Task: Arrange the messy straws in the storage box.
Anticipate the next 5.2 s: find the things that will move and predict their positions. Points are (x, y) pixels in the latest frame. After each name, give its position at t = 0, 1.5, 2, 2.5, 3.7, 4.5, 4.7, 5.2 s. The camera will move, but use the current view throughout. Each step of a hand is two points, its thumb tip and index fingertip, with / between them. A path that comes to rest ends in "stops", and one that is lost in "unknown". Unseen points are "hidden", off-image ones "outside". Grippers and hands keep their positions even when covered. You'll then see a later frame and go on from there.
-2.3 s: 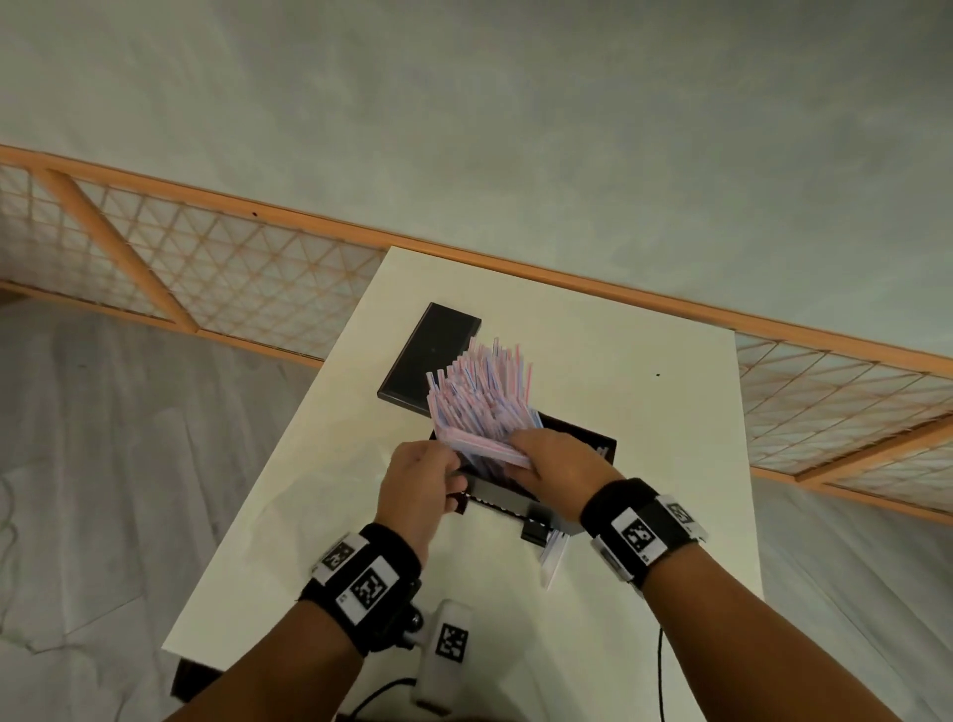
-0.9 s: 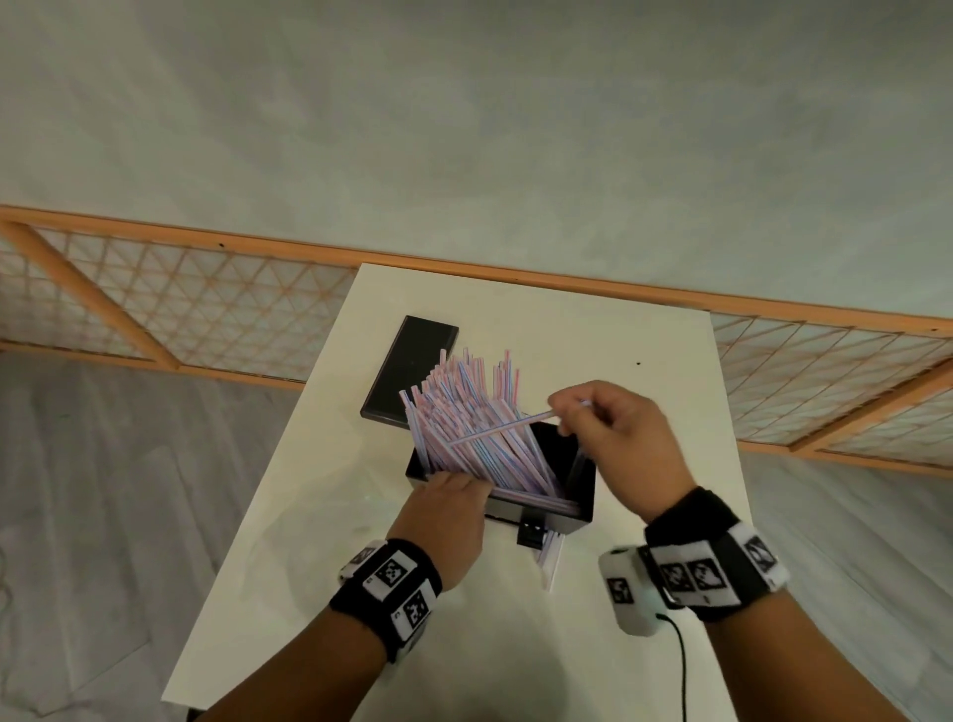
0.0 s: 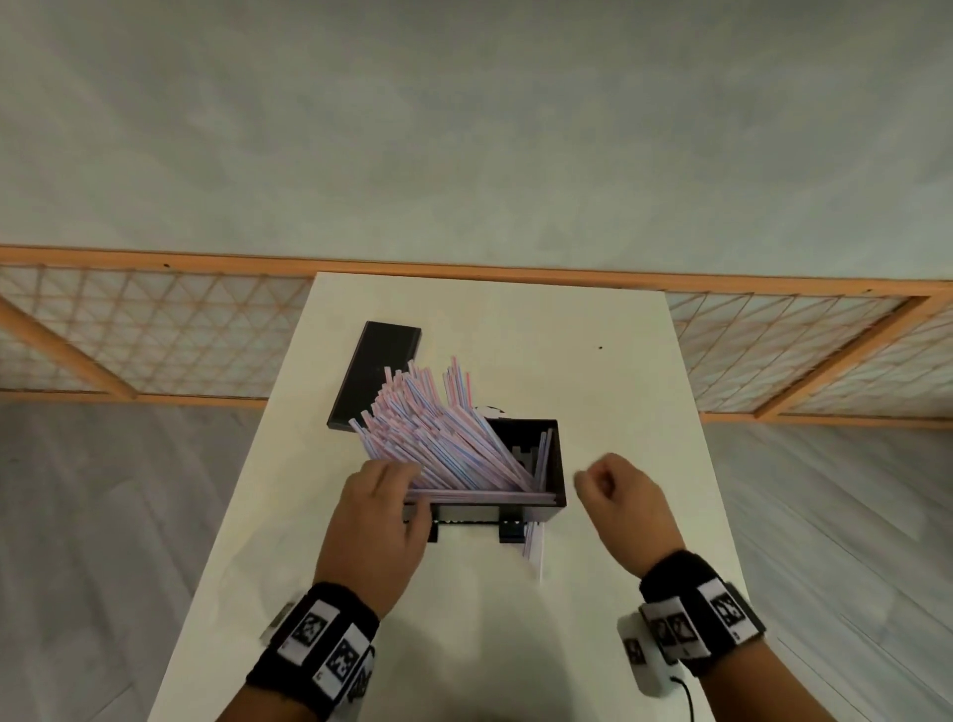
bunch of pink and blue striped straws: (439, 439) (515, 492) (349, 442) (394, 468) (419, 469) (443, 439) (464, 420) (446, 452)
left hand: (422, 498)/(419, 476) (503, 484)/(493, 475) (362, 435)/(382, 456) (373, 497)/(383, 496) (397, 499)/(410, 484) (460, 418)/(474, 464) (513, 423)/(498, 432) (431, 423)/(424, 429)
right hand: (581, 477)/(594, 495) (525, 568)/(546, 590) (420, 560)/(422, 570) (376, 533)/(391, 526) (492, 686)/(495, 683) (450, 543)/(447, 526) (453, 529)/(458, 521) (495, 463)/(508, 462)

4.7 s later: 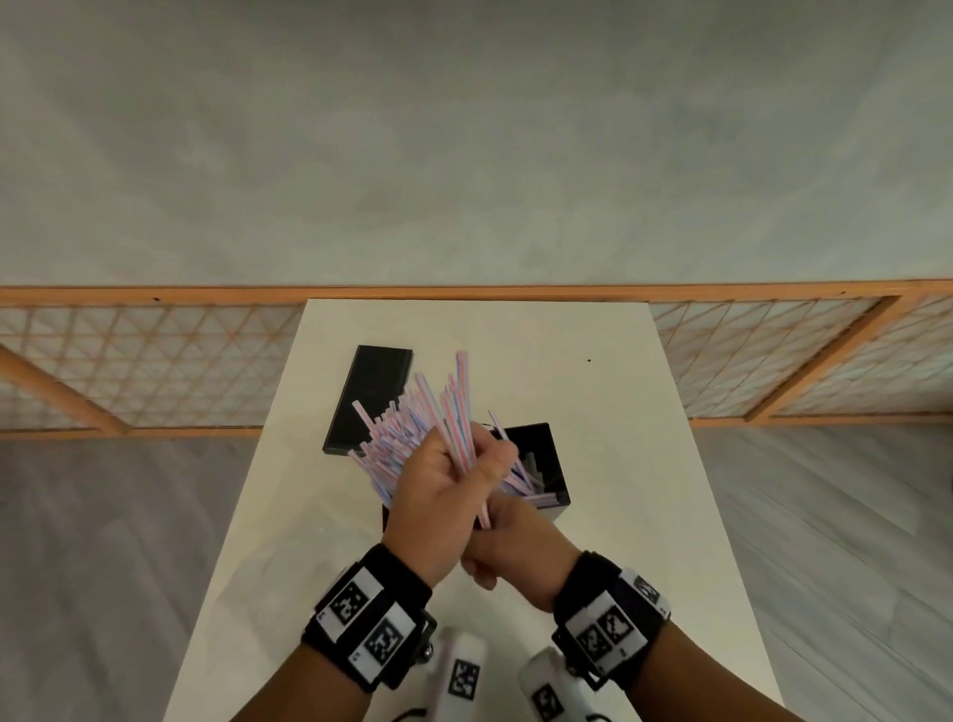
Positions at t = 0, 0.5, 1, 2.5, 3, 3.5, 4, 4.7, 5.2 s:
bunch of pink and blue striped straws: (457, 439) (441, 471) (449, 484) (431, 465) (425, 454) (502, 406) (526, 414) (477, 409) (440, 487)
left hand: (504, 440)/(491, 449) (426, 443)/(419, 449) (448, 527)/(437, 502) (440, 526)/(463, 516) (437, 542)/(452, 538) (444, 511)/(449, 518) (400, 439)/(416, 433) (438, 450)/(471, 428) (388, 490)/(393, 485)
right hand: (451, 548)/(456, 539) (491, 480)/(503, 478) (511, 480)/(515, 472) (478, 474)/(486, 476) (450, 496)/(459, 489) (484, 403)/(485, 401) (526, 376)/(522, 394) (434, 438)/(437, 440) (477, 486)/(474, 481)

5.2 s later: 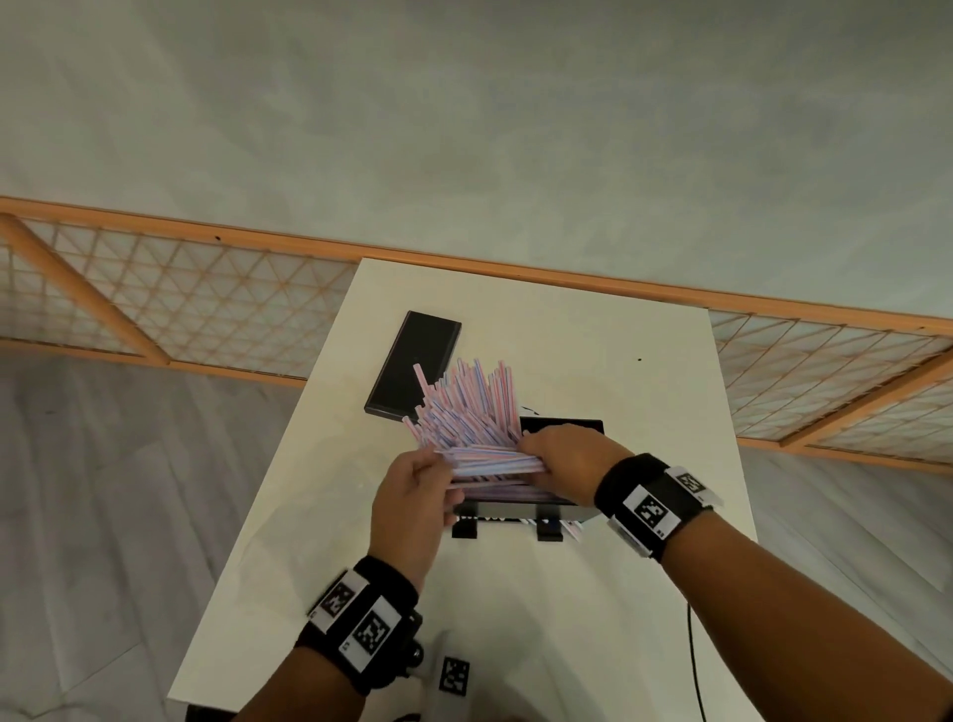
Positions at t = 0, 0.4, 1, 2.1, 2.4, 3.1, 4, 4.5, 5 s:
bunch of pink and blue striped straws: (488, 463) (492, 473) (480, 442) (583, 375) (597, 366) (500, 373) (496, 480) (489, 439) (493, 431)
left hand: (440, 458)/(445, 454) (480, 489)/(467, 464) (497, 495)/(481, 507) (499, 499)/(487, 501) (504, 500)/(496, 489) (466, 420)/(501, 415) (462, 450)/(436, 447) (512, 506)/(524, 484) (488, 484)/(477, 479)
right hand: (524, 468)/(520, 462) (529, 481)/(525, 463) (525, 451)/(548, 449) (560, 396)/(556, 406) (562, 375)/(547, 389) (465, 408)/(466, 406) (533, 481)/(527, 468) (520, 486)/(525, 470) (608, 555)/(601, 542)

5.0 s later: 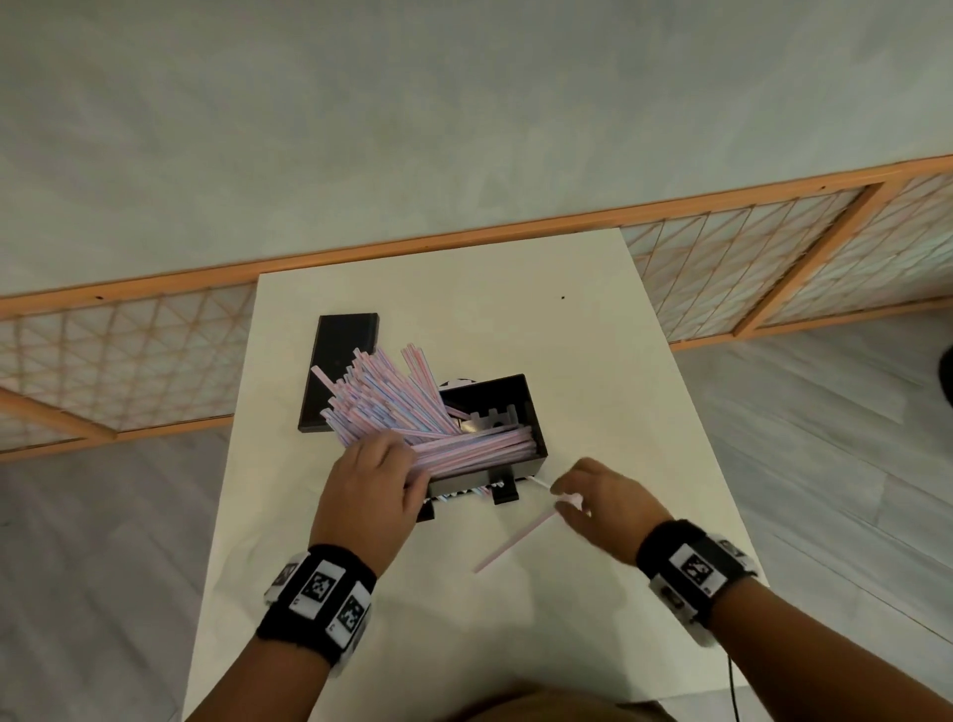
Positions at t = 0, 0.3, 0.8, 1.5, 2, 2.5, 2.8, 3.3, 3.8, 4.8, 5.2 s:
bunch of pink and blue striped straws: (410, 420) (410, 420) (410, 420) (447, 429) (393, 412) (411, 433) (400, 421) (396, 417) (343, 405) (404, 421) (410, 425)
left hand: (417, 472)/(407, 470) (453, 483)/(456, 452) (435, 490)/(455, 470) (352, 384)/(405, 384) (396, 389)/(405, 374) (365, 448)/(314, 429) (375, 431)/(363, 420) (342, 404)/(346, 419) (267, 357)/(280, 360) (436, 474)/(434, 441) (400, 488)/(412, 458)
right hand: (559, 501)/(552, 489) (534, 520)/(546, 472) (573, 544)/(561, 529) (529, 452)/(532, 453) (458, 425)/(454, 425) (471, 452)/(476, 449) (453, 451)/(461, 454) (459, 456)/(456, 463) (416, 449)/(417, 376) (456, 453)/(448, 433) (426, 476)/(454, 436)

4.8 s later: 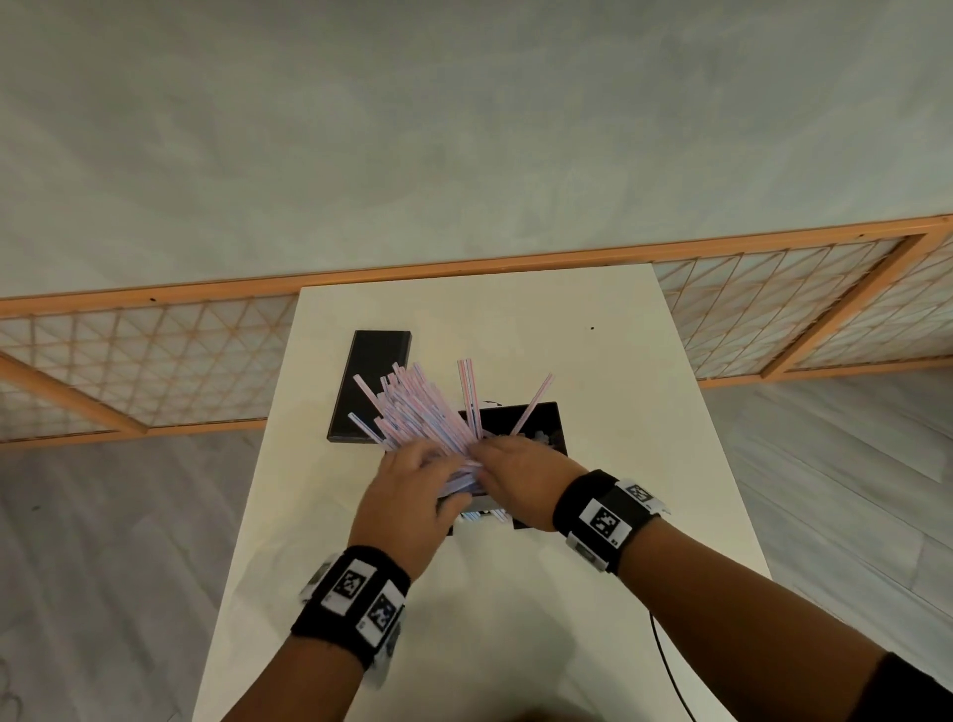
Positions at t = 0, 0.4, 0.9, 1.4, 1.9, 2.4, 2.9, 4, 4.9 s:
bunch of pink and blue striped straws: (432, 439) (437, 444) (444, 447) (438, 454) (443, 453) (438, 450) (441, 449) (436, 452) (459, 448)
left hand: (463, 494)/(463, 461) (425, 505)/(439, 476) (433, 505)/(431, 489) (430, 497)/(423, 495) (444, 531)/(441, 483) (443, 511)/(439, 478) (429, 505)/(426, 486) (418, 528)/(427, 496) (446, 550)/(455, 508)
right hand: (482, 474)/(474, 455) (453, 495)/(481, 457) (477, 519)/(487, 463) (489, 513)/(484, 469) (474, 536)/(486, 476) (478, 524)/(487, 468) (476, 513)/(482, 459) (479, 491)/(482, 453) (504, 430)/(495, 446)

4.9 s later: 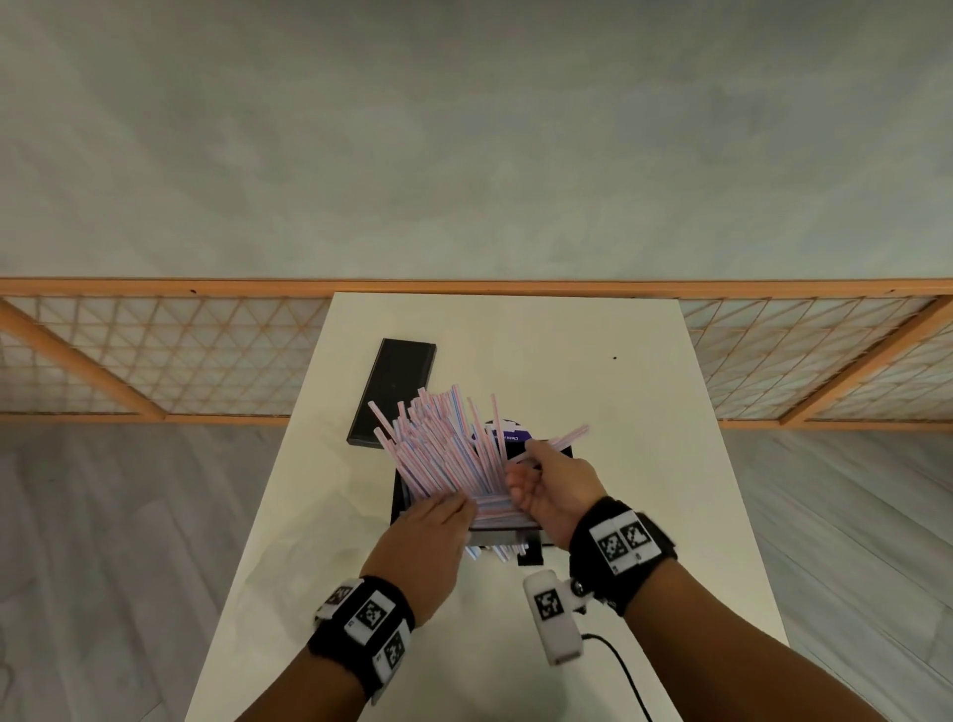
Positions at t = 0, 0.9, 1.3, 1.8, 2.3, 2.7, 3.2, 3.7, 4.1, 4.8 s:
bunch of pink and blue striped straws: (476, 462) (547, 436) (547, 424) (515, 469) (510, 478) (505, 474) (433, 446) (512, 414) (532, 415) (495, 481)
left hand: (458, 561)/(470, 520) (462, 491)/(463, 467) (490, 476)/(463, 423) (473, 504)/(478, 508) (447, 503)/(449, 486) (447, 508)/(455, 497) (449, 486)/(441, 465) (452, 470)/(430, 441) (488, 485)/(436, 416) (436, 497)/(446, 472)
right hand: (525, 448)/(516, 463) (534, 419)/(540, 440) (544, 400)/(543, 445) (489, 462)/(492, 515) (553, 447)/(560, 454) (537, 408)/(530, 433) (445, 473)/(463, 457) (497, 403)/(516, 414) (565, 368)/(562, 381) (529, 459)/(525, 472)

